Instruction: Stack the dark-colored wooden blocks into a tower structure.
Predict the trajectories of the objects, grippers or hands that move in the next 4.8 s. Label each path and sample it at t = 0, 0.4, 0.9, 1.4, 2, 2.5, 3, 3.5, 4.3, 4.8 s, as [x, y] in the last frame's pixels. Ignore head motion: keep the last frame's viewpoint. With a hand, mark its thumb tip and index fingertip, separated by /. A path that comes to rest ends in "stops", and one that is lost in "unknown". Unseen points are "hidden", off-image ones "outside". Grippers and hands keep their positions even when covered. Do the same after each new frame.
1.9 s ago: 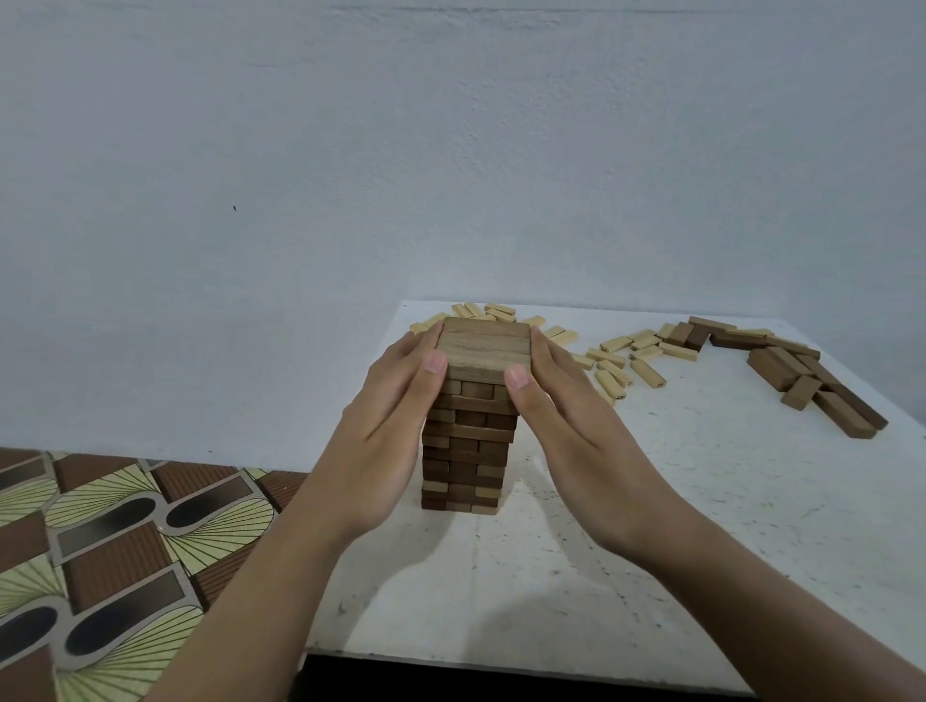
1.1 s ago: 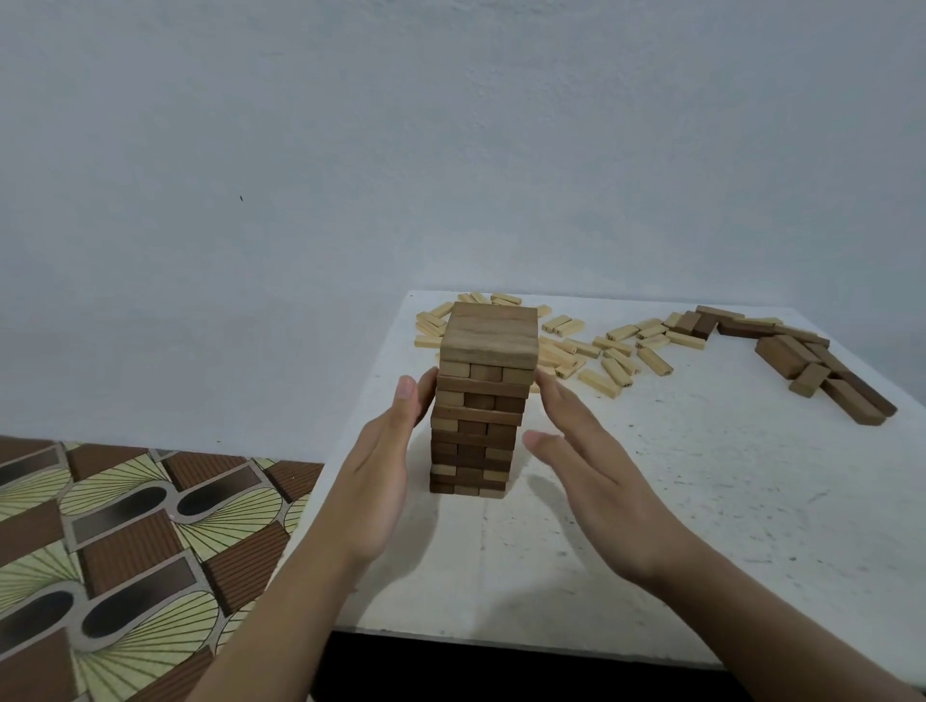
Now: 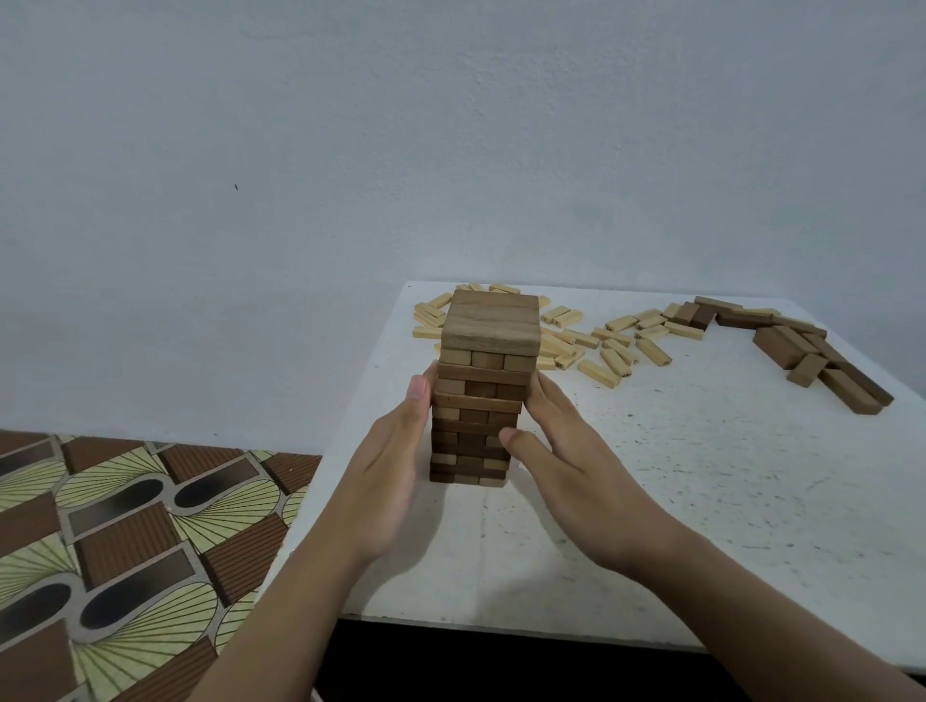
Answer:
left hand: [421, 381]/[481, 368] [406, 360]/[440, 331] [419, 357]/[485, 348] [417, 360]/[484, 348] [411, 342]/[445, 302] [417, 345]/[481, 317] [420, 348]/[485, 328] [405, 342]/[445, 302] [410, 372]/[465, 353] unknown
right hand: [502, 416]/[486, 352] [514, 404]/[506, 332] [511, 404]/[487, 340] [505, 403]/[481, 338] [522, 392]/[543, 293] [511, 394]/[527, 293] unknown

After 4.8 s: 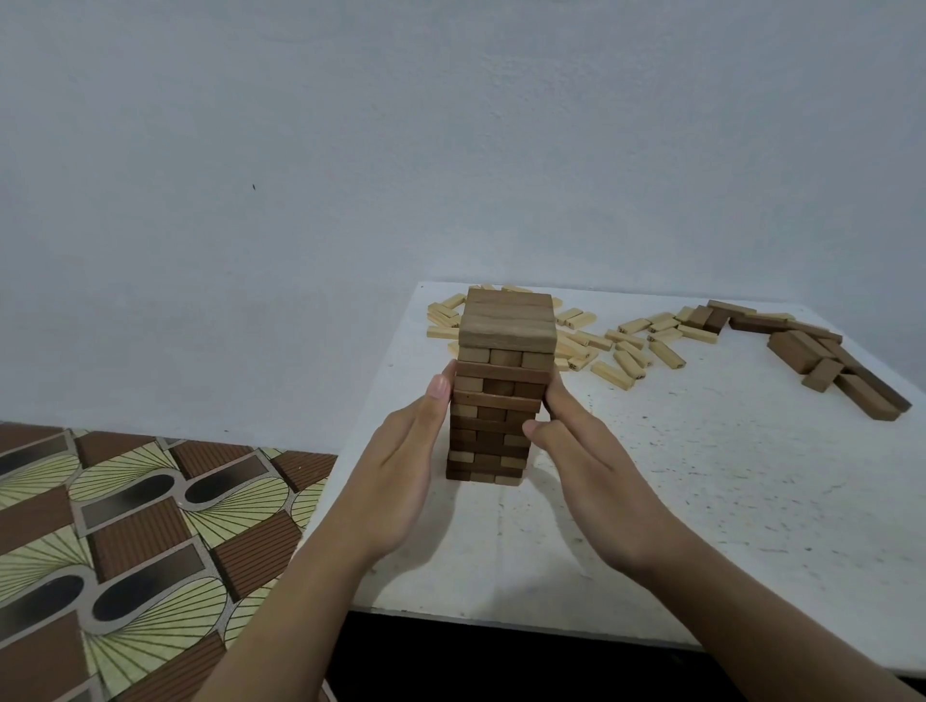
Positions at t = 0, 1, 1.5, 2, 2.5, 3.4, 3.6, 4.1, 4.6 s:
medium-brown wooden block: [699, 316] [699, 316] [699, 316] [699, 316] [705, 316] [709, 316] [704, 315] [704, 338] [692, 376]
dark reddish-brown wooden block: [716, 320] [716, 320] [716, 320] [716, 320] [729, 317] [741, 315] [734, 312] [738, 336] [733, 379]
dark reddish-brown wooden block: [754, 324] [754, 324] [754, 324] [754, 324] [764, 320] [774, 316] [760, 317] [759, 340] [754, 384]
right hand: [537, 413]/[509, 351] [534, 409]/[515, 335] [538, 404]/[518, 337] [582, 349]/[558, 327] [674, 311]/[658, 331] [768, 332]/[751, 324] [757, 334]/[743, 328] [762, 351]/[744, 362] [748, 391]/[725, 371]

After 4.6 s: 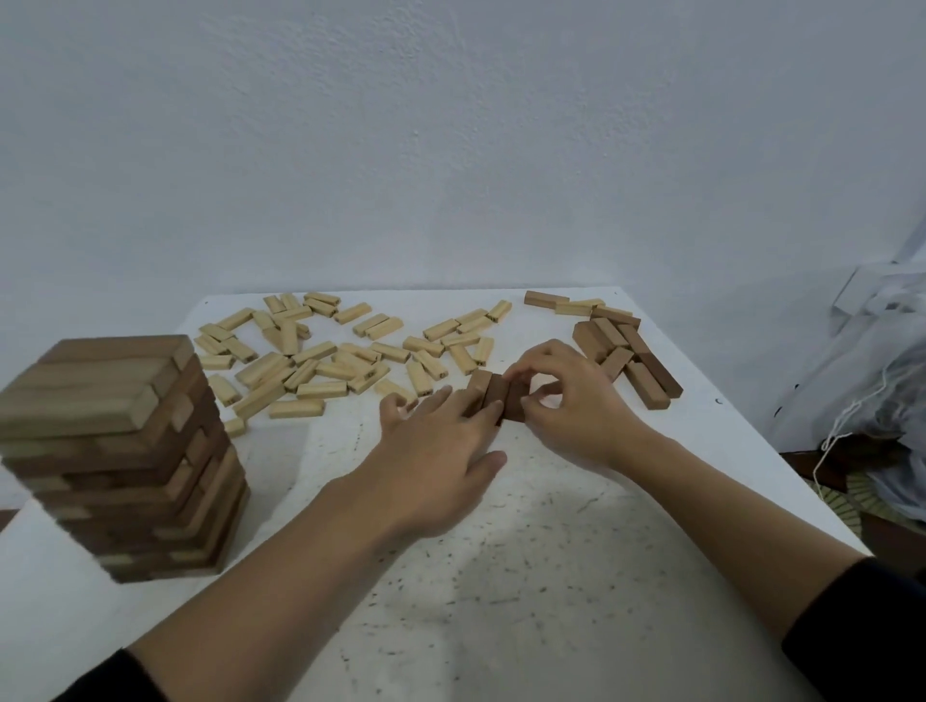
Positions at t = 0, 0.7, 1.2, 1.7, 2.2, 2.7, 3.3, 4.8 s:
medium-brown wooden block: [477, 386] [429, 461] [424, 473] [426, 477] [426, 483] [425, 483] [427, 489] outside
dark reddish-brown wooden block: [496, 392] [452, 459] [445, 464] [451, 474] [452, 480] [452, 483] [453, 489] [27, 324]
dark reddish-brown wooden block: [517, 397] [478, 463] [470, 467] [476, 470] [475, 475] [478, 480] [477, 484] [64, 319]
left hand: [506, 441]/[505, 401] [456, 492]/[445, 424] [456, 499]/[436, 424] [461, 511]/[439, 438] [466, 520]/[443, 450] [462, 536]/[440, 444] [464, 535]/[443, 458] outside/[78, 295]
right hand: [527, 398]/[502, 379] [485, 463]/[463, 403] [474, 496]/[448, 426] [467, 510]/[444, 427] [468, 518]/[446, 448] [480, 527]/[449, 438] [471, 528]/[449, 458] [12, 401]/[67, 314]

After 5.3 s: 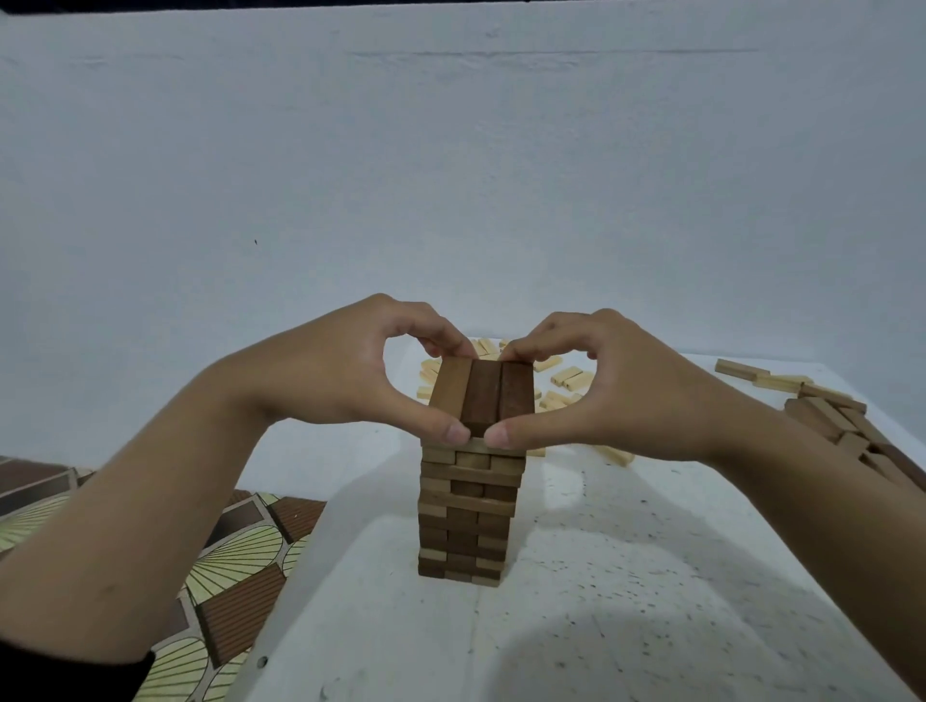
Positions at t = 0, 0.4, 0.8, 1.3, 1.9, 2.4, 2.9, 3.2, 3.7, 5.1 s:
left hand: [462, 436]/[477, 365] [459, 439]/[473, 372] [458, 448]/[476, 375] [465, 445]/[481, 376] [462, 450]/[481, 368] [458, 354]/[484, 335] [468, 398]/[475, 338] [454, 459]/[459, 359] [441, 452]/[461, 373] [462, 442]/[478, 349]
right hand: [488, 442]/[482, 373] [487, 444]/[481, 377] [487, 446]/[479, 386] [483, 443]/[482, 388] [491, 452]/[481, 360] [542, 350]/[506, 338] [528, 402]/[518, 358] [509, 461]/[514, 371] [516, 459]/[514, 374] [511, 453]/[517, 362]

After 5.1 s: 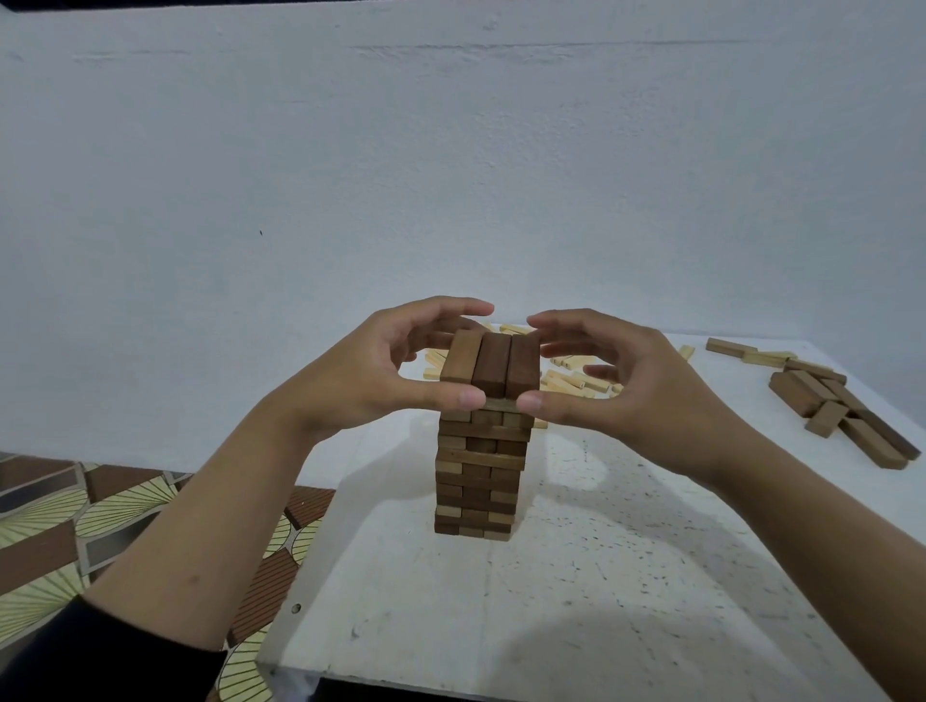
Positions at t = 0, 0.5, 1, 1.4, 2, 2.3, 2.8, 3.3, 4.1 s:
left hand: [475, 400]/[487, 319] [459, 409]/[467, 329] [457, 463]/[462, 369] [461, 459]/[464, 371] [451, 466]/[467, 374] [454, 467]/[465, 372] [436, 375]/[447, 327] [564, 291]/[569, 276] [781, 414]/[804, 379]
right hand: [522, 403]/[523, 328] [548, 438]/[547, 352] [516, 485]/[527, 377] [512, 478]/[525, 377] [512, 491]/[526, 376] [519, 488]/[533, 375] [553, 414]/[550, 347] [627, 331]/[610, 331] [849, 418]/[826, 409]

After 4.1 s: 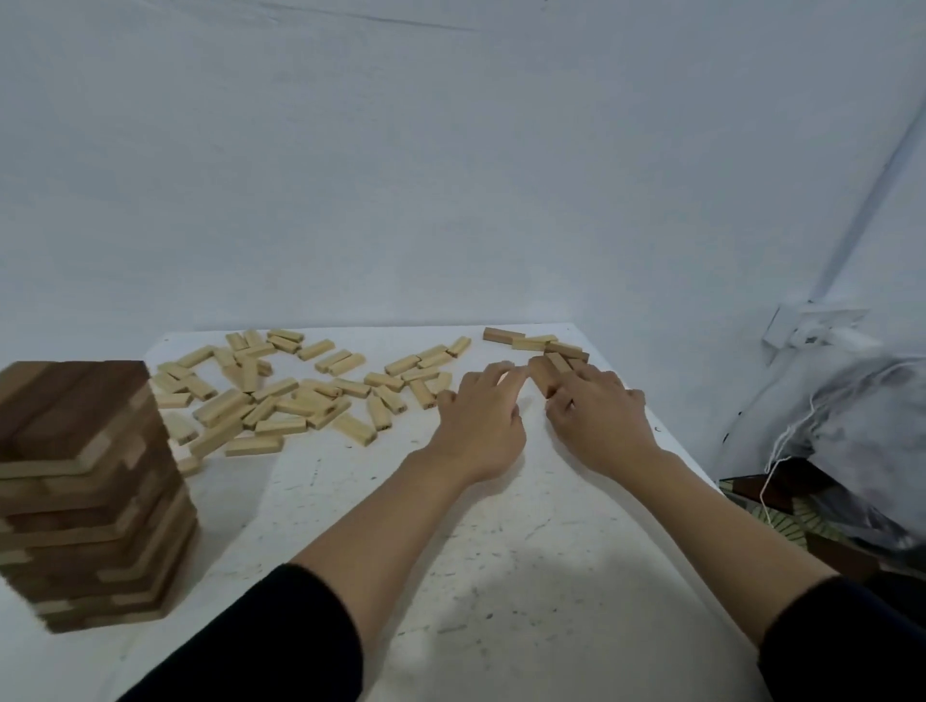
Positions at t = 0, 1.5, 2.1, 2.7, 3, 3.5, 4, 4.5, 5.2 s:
brown wooden block: [543, 375] [465, 431] [432, 479] [357, 530] [350, 527] [374, 505] [383, 470] [395, 465] [390, 467]
brown wooden block: hidden [497, 429] [450, 449] [393, 490] [393, 496] [394, 522] [412, 484] [400, 484] [395, 482]
dark brown wooden block: hidden [542, 370] [472, 454] [411, 502] [412, 502] [387, 550] [404, 508] [401, 507] [395, 505]
left hand: [509, 403]/[531, 365] [491, 469]/[502, 421] [457, 492]/[452, 470] [390, 527]/[391, 508] [394, 533]/[392, 503] [381, 573]/[392, 465] [383, 522]/[344, 453] [369, 513]/[360, 454] [365, 512]/[355, 454]
right hand: [568, 397]/[555, 390] [554, 395]/[546, 385] [491, 464]/[471, 460] [412, 527]/[378, 464] [420, 513]/[394, 465] [387, 572]/[376, 483] [397, 522]/[411, 435] [419, 516]/[431, 451] [414, 506]/[424, 448]

